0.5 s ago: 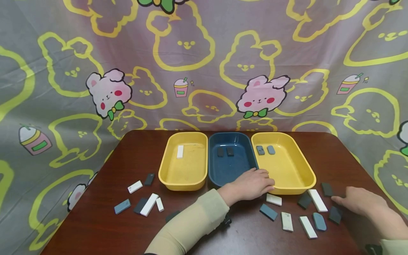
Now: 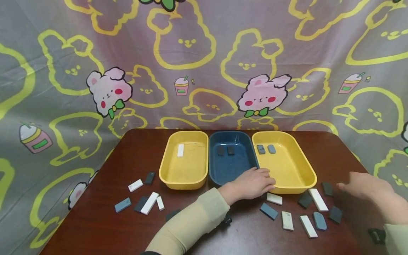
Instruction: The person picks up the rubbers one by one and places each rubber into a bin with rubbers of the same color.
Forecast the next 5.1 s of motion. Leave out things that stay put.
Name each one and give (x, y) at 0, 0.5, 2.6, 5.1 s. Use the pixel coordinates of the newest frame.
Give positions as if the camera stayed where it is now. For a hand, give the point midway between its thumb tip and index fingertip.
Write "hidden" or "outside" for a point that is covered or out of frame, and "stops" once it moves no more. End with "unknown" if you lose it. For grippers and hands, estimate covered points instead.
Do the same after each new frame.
small blue-grey rubber: hidden (330, 153) hidden (281, 149)

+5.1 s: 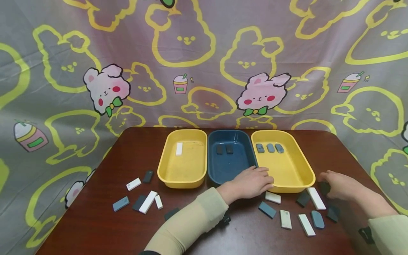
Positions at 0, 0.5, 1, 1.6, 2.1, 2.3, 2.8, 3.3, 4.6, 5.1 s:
black rubber: (325, 188) (325, 187) (338, 161) (296, 132) (260, 134) (250, 137) (240, 142) (240, 150) hidden (240, 149)
left hand: (274, 187) (274, 187) (274, 187) (242, 182) (221, 186) (219, 186) (219, 185) (219, 185) (218, 180) (161, 160)
right hand: (326, 190) (325, 189) (338, 164) (294, 135) (258, 137) (248, 141) (240, 143) (239, 148) (234, 165) (229, 188)

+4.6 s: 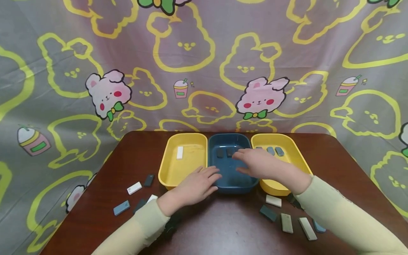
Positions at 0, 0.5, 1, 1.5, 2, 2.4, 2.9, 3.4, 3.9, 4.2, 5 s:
white rubber with a small mark: (135, 188) (136, 187) (137, 186) (137, 186) (136, 188) (136, 189) (136, 189) (141, 169) (177, 137) (188, 138) hidden
left hand: (219, 184) (161, 164) (139, 185) (138, 187) (137, 191) (136, 192) (136, 192) (142, 171) (178, 139) (187, 139) (190, 148)
right hand: (235, 168) (230, 191) (234, 191) (234, 192) (224, 184) (202, 180) (202, 183) stops

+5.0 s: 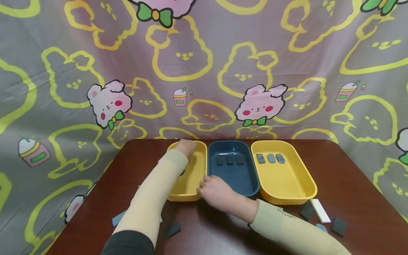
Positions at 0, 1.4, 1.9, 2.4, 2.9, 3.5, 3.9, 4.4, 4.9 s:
long white rubber: (148, 216) (148, 216) (148, 216) (148, 215) (147, 217) (149, 214) (150, 213) (143, 198) (162, 162)
left hand: (190, 156) (167, 159) (142, 201) (149, 216) (147, 221) (150, 216) (151, 215) (145, 200) (164, 163)

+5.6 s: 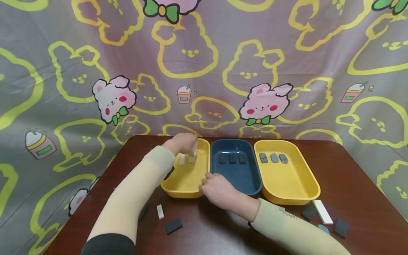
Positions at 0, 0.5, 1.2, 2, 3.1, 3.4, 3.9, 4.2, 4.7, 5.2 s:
long white rubber: (194, 147) hidden hidden (201, 157) stops
small white rubber: (160, 211) (160, 211) (160, 211) (160, 211) (160, 211) (160, 211) (160, 210) (156, 206) (148, 177) (167, 161)
left hand: (194, 149) (198, 159) (199, 160) (194, 146) (159, 206) (162, 212) (160, 215) (156, 209) (149, 180) (168, 164)

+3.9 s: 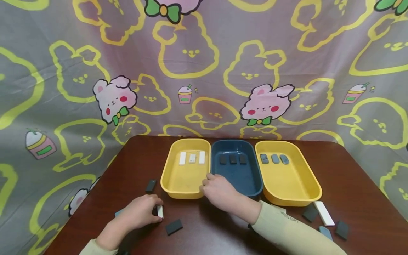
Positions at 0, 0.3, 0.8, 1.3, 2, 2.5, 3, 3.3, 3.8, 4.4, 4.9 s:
small white rubber: (160, 211) (156, 207) (148, 177) (167, 162) (180, 171) stops
left hand: (161, 216) (157, 210) (150, 180) (169, 164) (178, 170) (176, 172) (182, 169) (180, 165) (170, 177) (175, 227) (175, 233)
right hand: (203, 191) (203, 191) (203, 191) (203, 192) (203, 192) (204, 191) (203, 192) (203, 192) (206, 189) (248, 194) (255, 197)

